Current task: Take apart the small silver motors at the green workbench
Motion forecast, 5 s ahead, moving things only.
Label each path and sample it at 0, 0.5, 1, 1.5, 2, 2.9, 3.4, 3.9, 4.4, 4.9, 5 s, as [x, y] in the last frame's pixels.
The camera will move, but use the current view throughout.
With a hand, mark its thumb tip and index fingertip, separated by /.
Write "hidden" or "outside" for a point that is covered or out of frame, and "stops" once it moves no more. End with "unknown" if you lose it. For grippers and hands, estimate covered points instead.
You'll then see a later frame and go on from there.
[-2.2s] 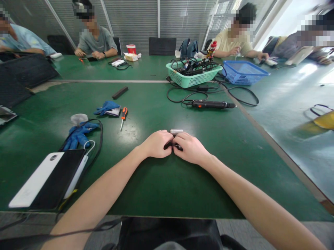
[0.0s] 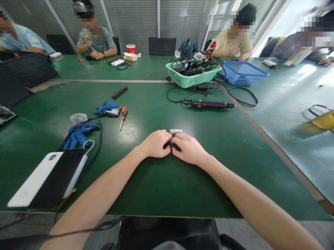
small silver motor with black end: [176, 147] [176, 147] [176, 147] [176, 147] [187, 146] [254, 136] [259, 138] stops
left hand: [169, 147]/[169, 146] [169, 146]/[169, 146] [170, 147]/[169, 146] [170, 147]/[169, 146] [169, 147]/[170, 146] [167, 147]/[168, 146] [168, 143]/[168, 144] [164, 136]/[166, 133] [166, 137]/[166, 137] stops
right hand: [174, 147]/[173, 147] [174, 147]/[173, 147] [174, 147]/[173, 147] [175, 147]/[174, 147] [186, 146]/[184, 147] [247, 135]/[249, 135] [176, 136]/[172, 128] [170, 136]/[169, 133] [171, 137]/[169, 135] stops

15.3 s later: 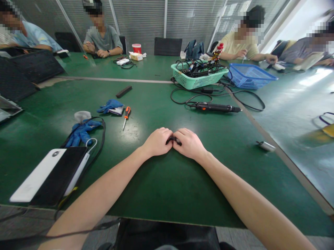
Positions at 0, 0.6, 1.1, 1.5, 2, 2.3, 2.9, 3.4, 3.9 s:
small silver motor with black end: [177, 140] [177, 140] [177, 140] [176, 140] [176, 140] [176, 140] [176, 140] [182, 138] [228, 130]
right hand: [175, 141]/[175, 141] [175, 141]/[174, 141] [175, 141]/[174, 141] [174, 141]/[173, 141] [174, 141]/[173, 141] [173, 140]/[173, 141] [173, 140]/[173, 141] [180, 138]/[179, 138] [223, 130]/[224, 130]

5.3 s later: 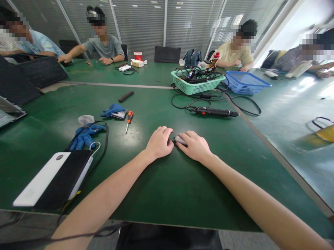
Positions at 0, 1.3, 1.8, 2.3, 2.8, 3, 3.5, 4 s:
right hand: [179, 143]/[179, 138] [183, 159]/[177, 149] stops

